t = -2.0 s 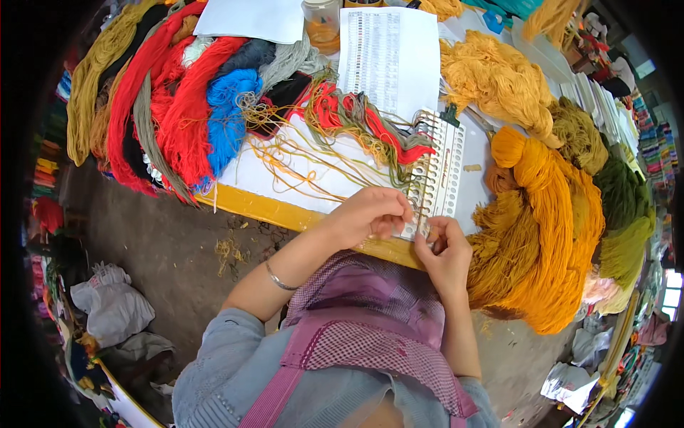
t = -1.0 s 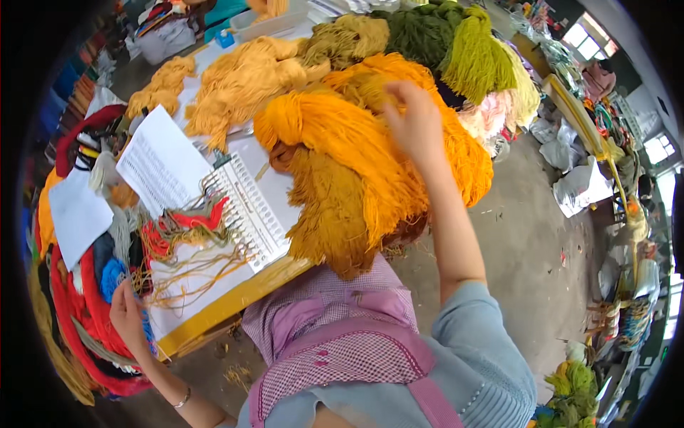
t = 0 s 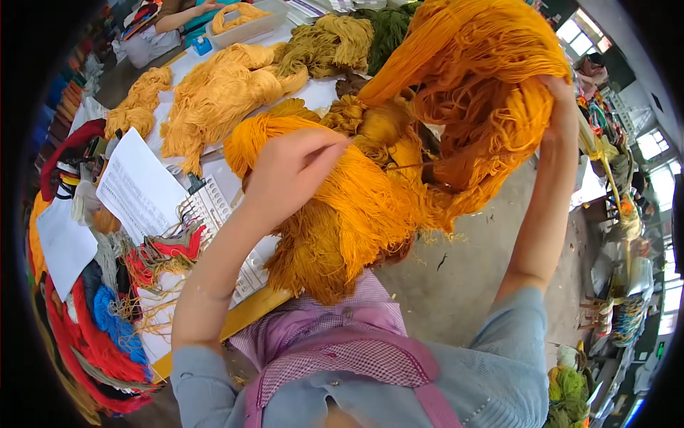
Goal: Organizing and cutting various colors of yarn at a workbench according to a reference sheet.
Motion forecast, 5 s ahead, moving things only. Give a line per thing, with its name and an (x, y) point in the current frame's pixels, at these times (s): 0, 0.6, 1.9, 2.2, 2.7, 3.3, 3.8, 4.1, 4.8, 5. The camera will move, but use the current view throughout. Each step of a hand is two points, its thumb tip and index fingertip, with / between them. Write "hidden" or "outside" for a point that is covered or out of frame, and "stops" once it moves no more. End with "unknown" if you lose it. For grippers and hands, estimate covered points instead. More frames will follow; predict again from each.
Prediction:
large bunch of orange yarn skeins: (481, 91) (514, 71) (315, 170) (332, 160) (375, 141) (389, 125) (376, 142) stops
large brown yarn skein: hidden hidden (369, 103) (481, 117) (452, 73) (571, 89) (377, 142) (375, 136) (361, 166) (361, 166)
small bundle of brown yarn strands: hidden hidden hidden hidden hidden hidden hidden (412, 36) (188, 320) (183, 324)
white yarn skein: hidden hidden hidden (442, 88) (425, 37) hidden hidden hidden hidden hidden
left hand: (338, 150)/(340, 141) (348, 133)/(326, 94) (255, 195)/(264, 184) (286, 162)/(299, 158) (339, 139)/(339, 131) (374, 147)/(370, 138) (335, 173)/(339, 162) (289, 201)/(297, 189) (194, 319)/(197, 290) (190, 333)/(179, 311)

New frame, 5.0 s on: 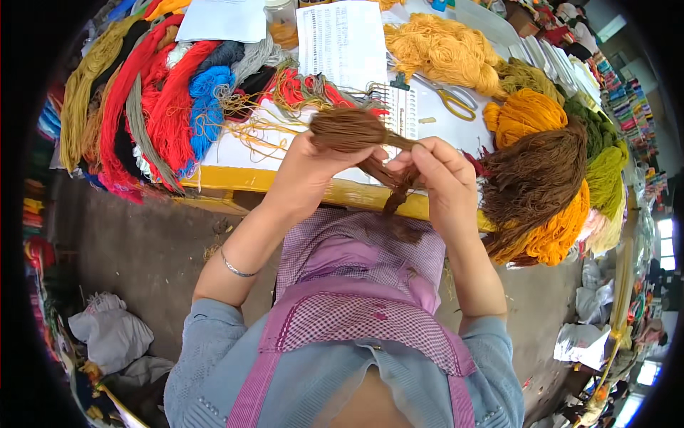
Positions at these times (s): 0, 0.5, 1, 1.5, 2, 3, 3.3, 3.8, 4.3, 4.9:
white perforated thread card with yarn strands: (392, 116) (392, 116) (392, 116) (392, 116) (392, 116) (392, 116) (392, 116) (394, 126) (397, 126) (401, 129)
small bundle of brown yarn strands: (369, 139) (394, 180) (382, 179) (359, 200) (352, 187) (288, 178) (307, 182) (323, 173) (321, 170) (273, 173)
left hand: (369, 151)/(374, 129) (395, 170)/(395, 185) (370, 162)/(367, 166) (299, 180)/(299, 176) (364, 154)/(414, 168) (232, 144)/(254, 140) (356, 173)/(367, 182) (375, 179)/(377, 175) (370, 176)/(381, 177) (232, 121)/(269, 116)
right hand: (416, 152)/(404, 155) (417, 159)/(407, 163) (406, 172)/(398, 171) (433, 236)/(428, 245) (400, 221)/(403, 204) (488, 187)/(488, 179) (387, 178)/(388, 176) (385, 183)/(387, 178) (377, 186)/(393, 167) (362, 176)/(367, 164)

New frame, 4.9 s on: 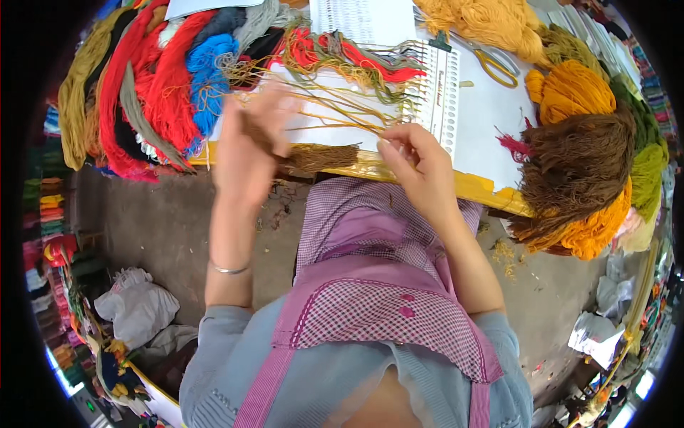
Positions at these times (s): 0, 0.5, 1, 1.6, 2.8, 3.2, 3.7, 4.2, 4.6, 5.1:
small bundle of brown yarn strands: (280, 150) (353, 152) (337, 150) (267, 168) (355, 144) (299, 134) (285, 217) (481, 211) (565, 189) (593, 150)
left hand: (226, 98)/(271, 85) (329, 100)/(398, 106) (367, 120)/(407, 120) (226, 115)/(246, 108) (393, 133)/(400, 137) (328, 105)/(325, 119) (369, 288)/(356, 310) (552, 298)/(552, 282) (607, 200)/(592, 196) (617, 73)/(604, 59)
right hand: (384, 149)/(390, 135) (379, 153)/(381, 154) (383, 159)/(381, 158) (612, 202)/(602, 213) (417, 159)/(426, 150) (414, 157)/(439, 131) (357, 269)/(328, 213) (546, 254)/(458, 253) (575, 234)/(596, 197) (631, 178)/(627, 171)

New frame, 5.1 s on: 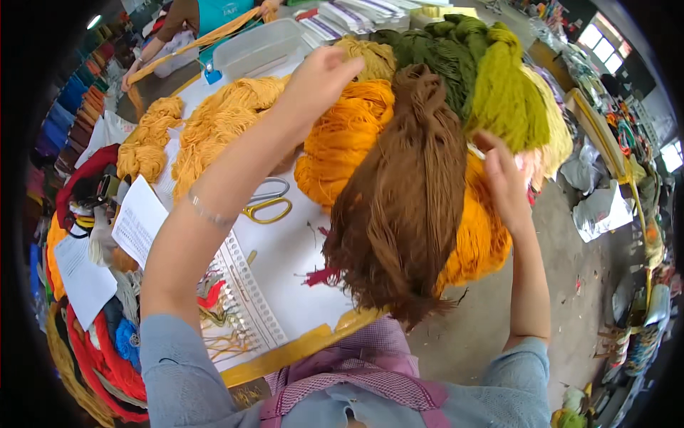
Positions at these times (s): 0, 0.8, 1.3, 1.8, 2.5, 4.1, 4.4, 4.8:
large bunch of orange yarn skeins: (401, 182) (376, 215) (377, 224) (382, 222) (379, 228) (390, 140) (370, 146) (368, 153)
large brown yarn skein: (398, 203) (383, 201) (371, 209) (376, 216) (366, 223) (336, 237) (300, 194) (297, 194)
white yarn skein: hidden (405, 139) (405, 139) (396, 113) outside hidden hidden hidden
beige yarn skein: hidden hidden hidden hidden hidden (503, 246) (415, 182) (396, 170)
left hand: (356, 63)/(342, 58) (327, 191)/(295, 189) (323, 204)/(299, 219) (317, 220)/(301, 224) (316, 214)/(296, 224) (401, 195)/(406, 184) (360, 220)/(373, 216) (349, 175)/(362, 178)
right hand: (483, 159)/(478, 143) (416, 217)/(423, 196) (428, 203)/(427, 200) (394, 117)/(395, 110) unknown

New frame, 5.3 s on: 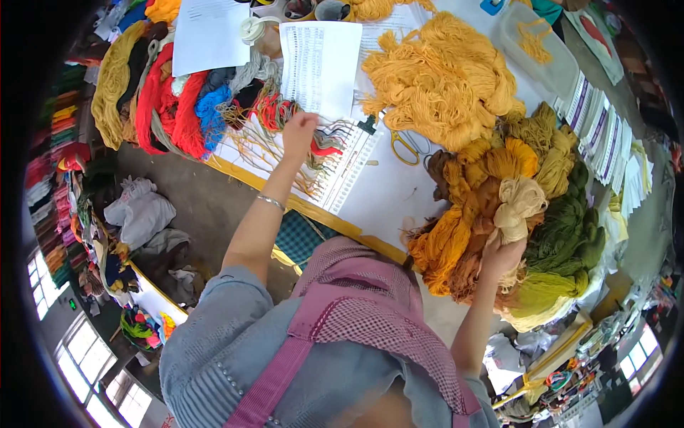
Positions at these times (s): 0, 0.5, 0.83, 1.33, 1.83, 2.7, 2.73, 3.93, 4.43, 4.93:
white perforated thread card with yarn strands: (347, 168) (347, 168) (345, 172) (321, 190) (382, 210) (401, 241) (401, 241) (445, 263) (528, 378) (495, 404)
beige yarn skein: (515, 214) (510, 229) (510, 229) (510, 229) (510, 229) (510, 229) (510, 229) (510, 229) (511, 227) (541, 254)
printed reference sheet: (321, 67) (321, 67) (327, 70) (350, 83) (350, 106) (493, 99) (493, 103) (446, 86) stops
left hand: (314, 122)/(317, 121) (330, 118)/(329, 116) (317, 92)/(299, 80) (304, 70)/(305, 67) (323, 88)/(321, 81) (502, 138)/(499, 137) (501, 140)/(498, 138) (549, 175)/(539, 198) (494, 233)/(517, 228) (539, 279)/(554, 293)
right hand: (503, 231)/(519, 233) (382, 181)/(385, 175) (364, 151)/(379, 141) (342, 178)/(345, 174) (401, 190)/(399, 178) (420, 242)/(415, 236) (420, 243)/(415, 237) (471, 280)/(474, 269) (529, 388)/(540, 380) (516, 409)/(524, 402)

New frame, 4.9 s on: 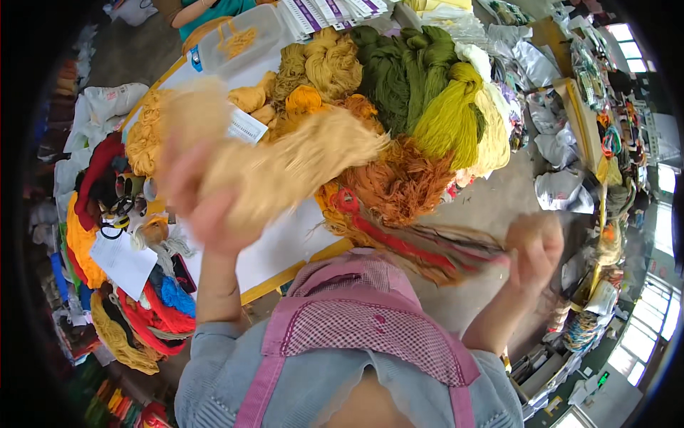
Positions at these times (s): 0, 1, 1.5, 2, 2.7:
white perforated thread card with yarn strands: (511, 255) (383, 160) stops
beige yarn skein: (262, 160) (348, 173) (341, 170) stops
gold and silver handled scissors: (256, 192) (256, 192) (253, 206) (215, 231) (199, 227)
left hand: (265, 175)/(248, 176) (328, 188)/(330, 173) (264, 206)/(258, 202) (233, 240)/(227, 234) (213, 235)/(206, 227)
right hand: (532, 233)/(532, 217) (479, 66)/(483, 63) (408, 157)/(407, 145) (394, 184)/(389, 175) (431, 204)/(430, 197)

